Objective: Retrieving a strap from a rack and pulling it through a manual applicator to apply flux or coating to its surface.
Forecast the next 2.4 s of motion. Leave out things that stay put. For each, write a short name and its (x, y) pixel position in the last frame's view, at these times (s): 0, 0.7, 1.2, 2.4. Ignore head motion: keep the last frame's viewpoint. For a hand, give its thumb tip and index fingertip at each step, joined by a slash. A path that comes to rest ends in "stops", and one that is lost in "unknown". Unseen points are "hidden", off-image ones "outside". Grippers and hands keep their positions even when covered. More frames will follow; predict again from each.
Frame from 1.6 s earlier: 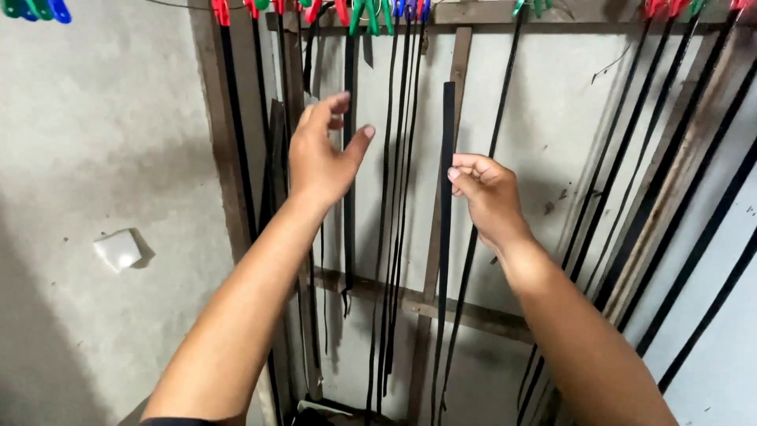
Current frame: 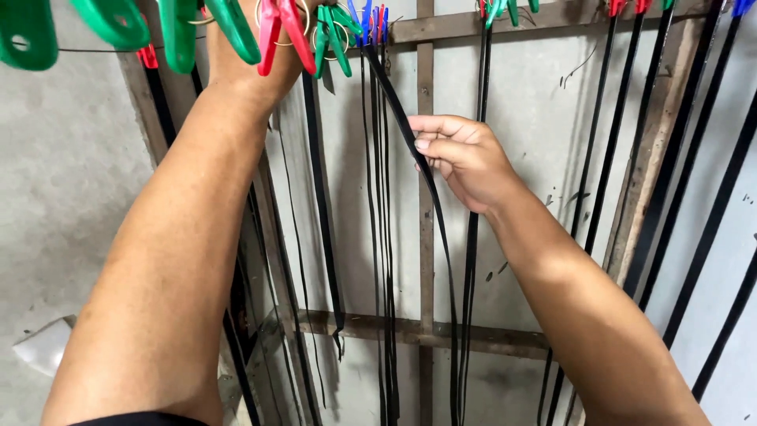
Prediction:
long black strap: (442, 231) (423, 226) (423, 225) (388, 236)
left hand: (289, 20)/(289, 24) (309, 21)/outside (296, 28)/outside (286, 52)/(297, 38)
right hand: (420, 146)/(410, 121) (407, 137)/(395, 113) (404, 136)/(393, 114) (386, 141)/(377, 116)

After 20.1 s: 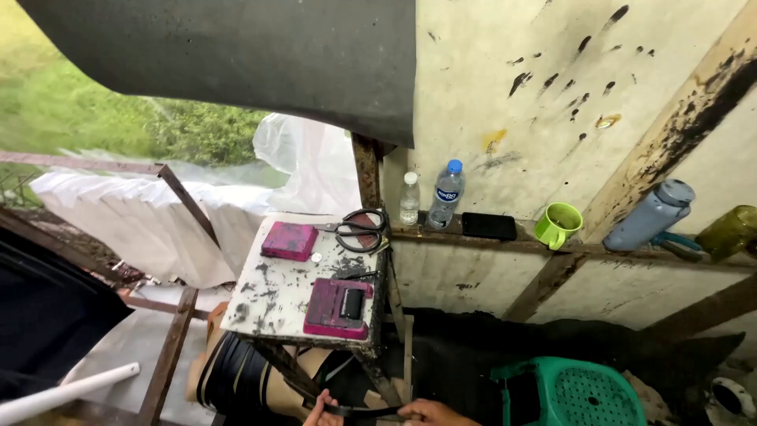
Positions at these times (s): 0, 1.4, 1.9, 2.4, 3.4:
long black strap: (364, 412) (341, 360) (341, 346) (331, 399) (425, 409)
left hand: (320, 398)/(331, 387) (194, 314)/(213, 295) (203, 299)/(216, 275) (106, 378)/(118, 367) (387, 408)/(392, 379)

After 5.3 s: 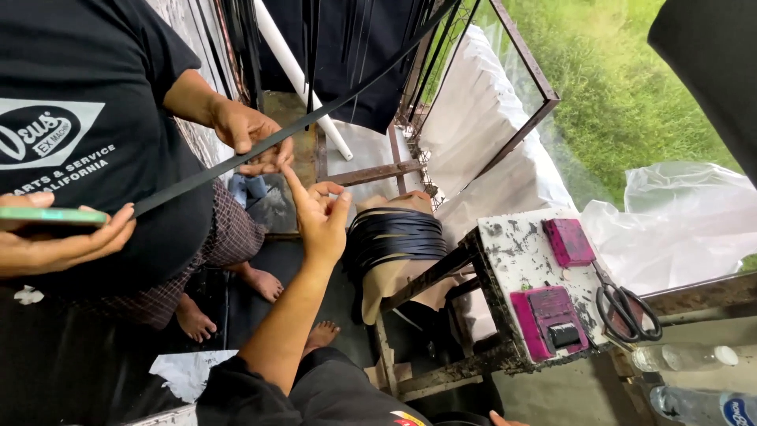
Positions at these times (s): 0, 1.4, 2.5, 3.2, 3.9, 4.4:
long black strap: hidden (484, 410) (564, 335) (579, 348) (586, 362) (578, 285)
left hand: (344, 195)/(284, 169) (481, 415)/(497, 402) (486, 283)/(499, 278) (490, 289)/(484, 300) (511, 312)/(518, 318) (532, 232)/(542, 228)

